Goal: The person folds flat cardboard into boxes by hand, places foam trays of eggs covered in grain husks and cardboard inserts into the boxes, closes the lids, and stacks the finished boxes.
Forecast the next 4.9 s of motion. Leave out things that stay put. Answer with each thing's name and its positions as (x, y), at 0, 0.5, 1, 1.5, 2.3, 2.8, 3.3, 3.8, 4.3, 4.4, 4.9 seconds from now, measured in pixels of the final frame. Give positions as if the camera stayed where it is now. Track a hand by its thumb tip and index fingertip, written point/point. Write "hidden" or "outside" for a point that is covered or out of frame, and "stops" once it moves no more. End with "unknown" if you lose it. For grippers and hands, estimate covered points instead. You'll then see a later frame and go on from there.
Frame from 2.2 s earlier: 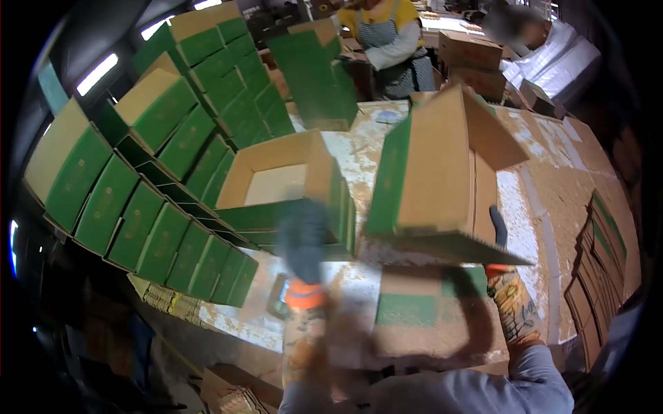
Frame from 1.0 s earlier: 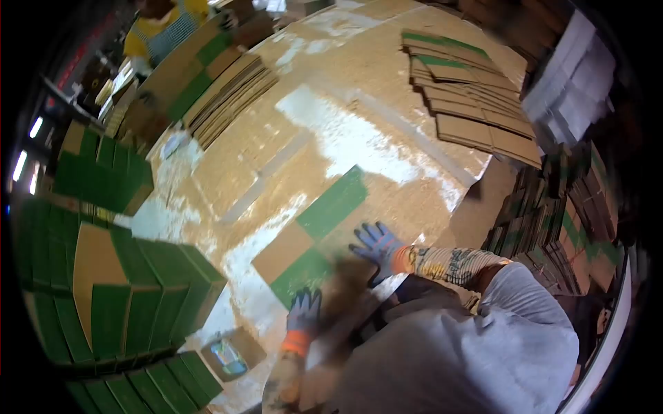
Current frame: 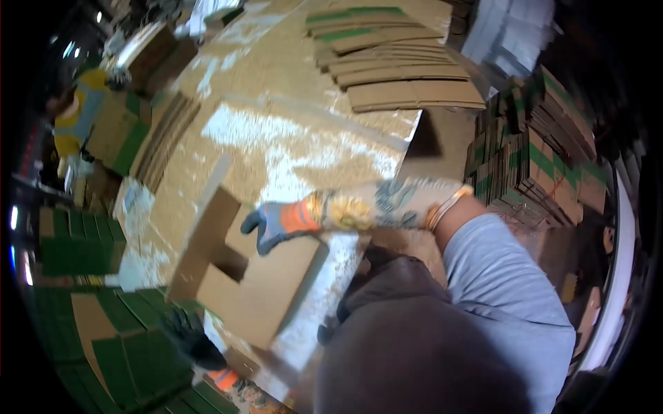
green and brown cardboard box: (249, 267) (255, 287) (251, 283) (248, 296) (261, 282) (267, 278) (266, 269) (265, 264) (254, 274) (254, 275) (273, 252)
foam egg tray with husks: (197, 170) (197, 170) (197, 170) (193, 167) (266, 174) (231, 266) (269, 271) (267, 272) (257, 279) (257, 281) (273, 259)
small printed card: hidden hidden hidden hidden hidden hidden hidden hidden hidden (222, 380) (189, 370)
left hand: (193, 332)/(175, 313) (223, 313)/(222, 306) (267, 334)/(251, 329) (216, 327)/(196, 324) (230, 318)/(205, 311) (205, 302)/(204, 295) (205, 296)/(201, 293) (225, 362)/(224, 362) (224, 372)/(216, 373) (224, 376)/(217, 378) (190, 379)/(181, 372)
right hand: (267, 261)/(251, 244) (274, 275)/(249, 241) (292, 278)/(265, 242) (199, 193)/(194, 181) (236, 159)/(242, 129) (192, 273)/(177, 262) (242, 277)/(222, 270) (256, 269)/(236, 262) (265, 241)/(238, 238) (266, 238)/(238, 234) (311, 228)/(299, 217)

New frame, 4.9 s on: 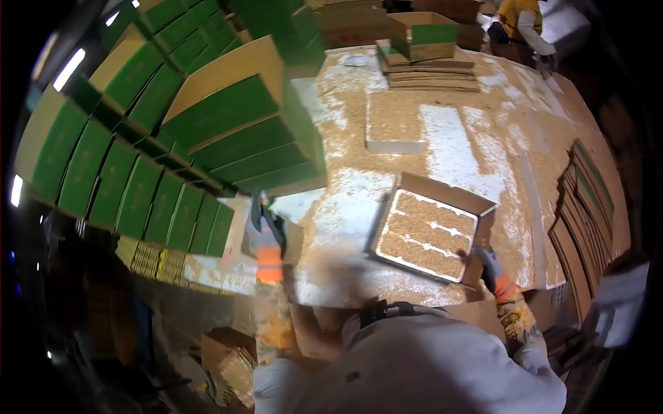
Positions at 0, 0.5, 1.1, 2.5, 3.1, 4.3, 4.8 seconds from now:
green and brown cardboard box: (433, 232) (374, 174) hidden (360, 162) stops
foam egg tray with husks: (427, 235) (388, 173) hidden (366, 165) stops
small printed card: (263, 200) (373, 160) stops
stack of flattened boxes: (582, 228) (582, 228) (581, 233) (580, 246) (489, 276) (488, 300) (488, 300)
green and brown cardboard box: hidden hidden hidden (588, 241) (493, 272) (551, 257) (550, 247)
left hand: (269, 210)/(267, 196) (377, 229)/(378, 192) (576, 167)/(571, 149) (566, 235)/(554, 211) (424, 312)/(426, 299) (515, 319)/(529, 291) (503, 212)/(496, 183)
right hand: (478, 256)/(479, 241) (432, 196)/(432, 181) (619, 252)/(617, 259) (607, 287)/(606, 280) (545, 259)/(540, 252) (545, 302)/(546, 286) (561, 278)/(571, 257)

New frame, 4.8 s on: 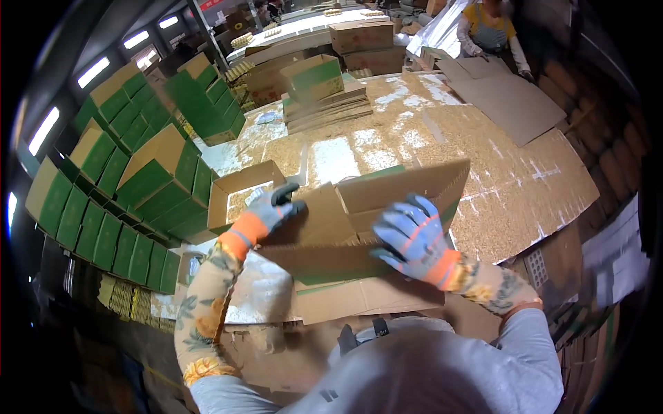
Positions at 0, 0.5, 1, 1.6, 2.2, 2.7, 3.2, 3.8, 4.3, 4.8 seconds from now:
green and brown cardboard box: (363, 226) (356, 213) (352, 236) (355, 236) (352, 228) (354, 225) (364, 242) (343, 224) (354, 221) (351, 226)
foam egg tray with husks: hidden hidden (484, 226) (484, 226) (471, 240) (491, 197) (357, 206) (346, 224) (346, 227) (353, 230)
left hand: (294, 207)/(293, 187) (325, 240)/(309, 207) (309, 224)/(307, 217) (293, 224)/(290, 206) (302, 215)/(300, 210) (303, 218)/(292, 190) (287, 208)/(290, 203) (253, 235)/(237, 226) (237, 282)/(229, 280) (229, 265)/(228, 261)
right hand: (383, 253)/(382, 227) (389, 230)/(381, 206) (390, 254)/(392, 206) (417, 271)/(432, 232) (483, 247)/(485, 246) (526, 215)/(517, 206) (401, 188)/(387, 186) (378, 207)/(381, 184) (374, 225)/(373, 213) (426, 136)/(436, 125)

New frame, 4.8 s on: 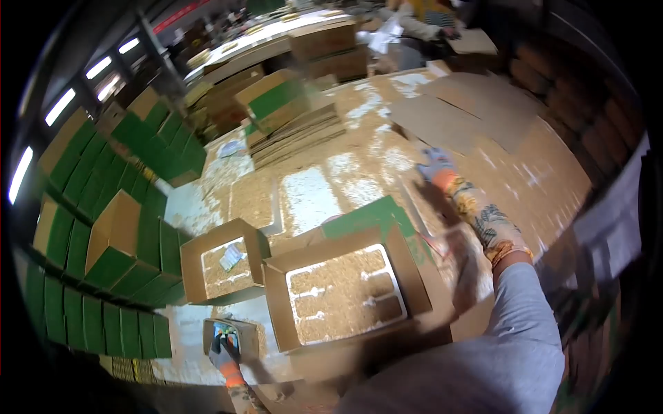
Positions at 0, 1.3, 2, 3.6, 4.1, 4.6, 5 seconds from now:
green and brown cardboard box: (224, 263) (224, 263) (224, 263) (228, 266) (224, 266) (224, 266) (231, 298)
green and brown cardboard box: (345, 290) (345, 290) (345, 290) (345, 290) (342, 284) (286, 224) (212, 254)
small printed card: (224, 333) (327, 292) hidden hidden hidden hidden hidden
plain cardboard insert: (435, 126) (265, 250) (347, 281) (335, 304) (343, 290) (288, 239) (199, 263)
plain cardboard insert: hidden (328, 166) (358, 168) (222, 272) (228, 269) (228, 269) hidden
left hand: (220, 339)/(218, 334) (329, 295)/(318, 284) (351, 305)/(342, 266) (197, 295)/(197, 288) (318, 302)/(303, 284) (185, 297)/(184, 284) (187, 294)/(202, 291)
right hand: (416, 166)/(425, 150) (370, 268)/(344, 258) (372, 165)/(380, 156) (217, 284)/(212, 280) (384, 280)/(385, 264) (341, 228)/(324, 228) (241, 250)/(240, 238)

